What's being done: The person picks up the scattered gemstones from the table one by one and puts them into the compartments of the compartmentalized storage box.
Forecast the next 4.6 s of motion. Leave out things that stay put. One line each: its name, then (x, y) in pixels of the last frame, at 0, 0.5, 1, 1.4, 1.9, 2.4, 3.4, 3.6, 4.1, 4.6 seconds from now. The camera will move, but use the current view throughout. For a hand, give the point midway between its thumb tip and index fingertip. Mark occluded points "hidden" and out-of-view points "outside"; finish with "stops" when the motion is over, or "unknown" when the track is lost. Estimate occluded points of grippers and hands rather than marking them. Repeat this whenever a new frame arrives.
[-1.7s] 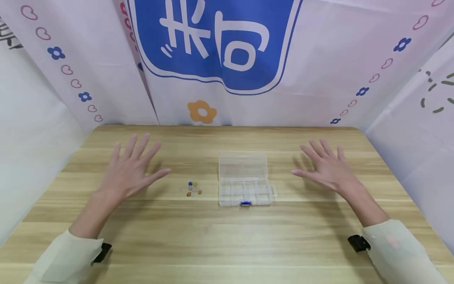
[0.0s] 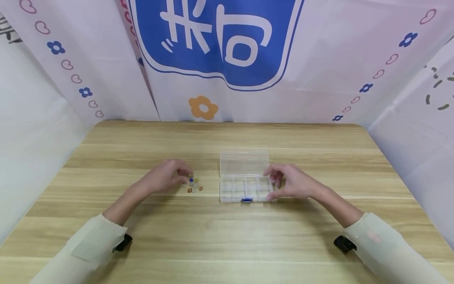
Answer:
blue gemstone: (192, 180) (191, 180) (191, 180) (188, 179) (194, 175) (203, 173) (223, 172) (226, 172) (233, 173) (242, 175)
left hand: (185, 177) (186, 180) (185, 182) (183, 180) (187, 176) (197, 174) (217, 173) (220, 173) (227, 175) (235, 176)

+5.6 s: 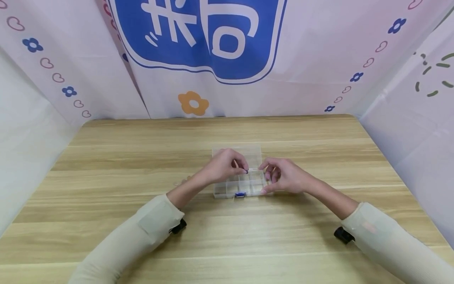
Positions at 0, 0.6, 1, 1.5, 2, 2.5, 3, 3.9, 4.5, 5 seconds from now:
left hand: (240, 172) (246, 172) (247, 173) (247, 173) (235, 176) (218, 174) (203, 173) (184, 176) stops

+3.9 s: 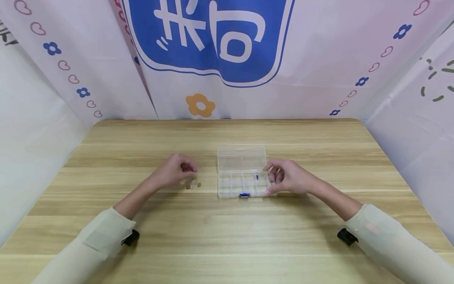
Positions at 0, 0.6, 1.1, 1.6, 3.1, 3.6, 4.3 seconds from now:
yellow gemstone: (194, 177) (195, 178) (195, 177) (199, 173) (219, 170) (227, 169) (237, 170)
left hand: (191, 175) (190, 178) (190, 177) (194, 174) (214, 172) (221, 169) (232, 170)

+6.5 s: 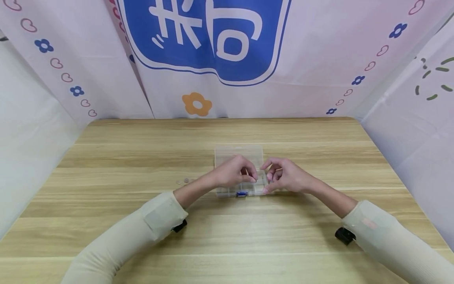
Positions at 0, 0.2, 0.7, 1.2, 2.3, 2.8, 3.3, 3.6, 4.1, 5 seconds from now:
light orange gemstone: hidden hidden hidden hidden hidden hidden (196, 186) (196, 185) (198, 184) (208, 177)
left hand: (249, 181) (250, 182) (252, 184) (246, 182) (213, 177) (196, 179) (191, 185) (191, 185) (192, 182) (202, 177)

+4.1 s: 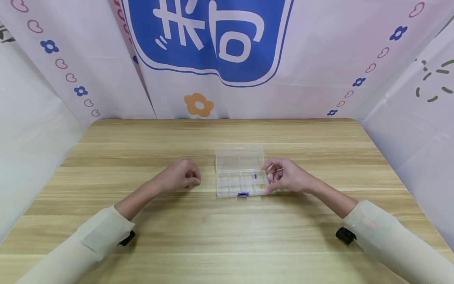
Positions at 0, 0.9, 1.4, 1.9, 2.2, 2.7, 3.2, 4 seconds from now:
light orange gemstone: (199, 183) (209, 177) (214, 174) (216, 173) (218, 173) (222, 174) (224, 173) (234, 173)
left hand: (194, 182) (203, 177) (208, 175) (209, 173) (212, 174) (216, 174) (218, 173) (228, 173)

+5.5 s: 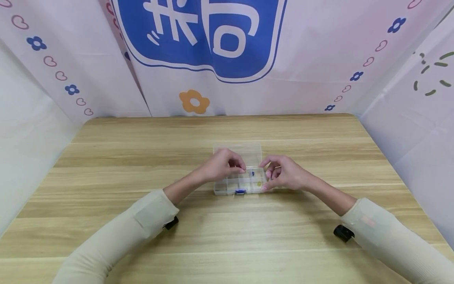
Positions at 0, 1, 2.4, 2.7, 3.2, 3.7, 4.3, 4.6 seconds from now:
left hand: (238, 172) (228, 171) (189, 169) (181, 172) (174, 179) (174, 182) (173, 178) (174, 178)

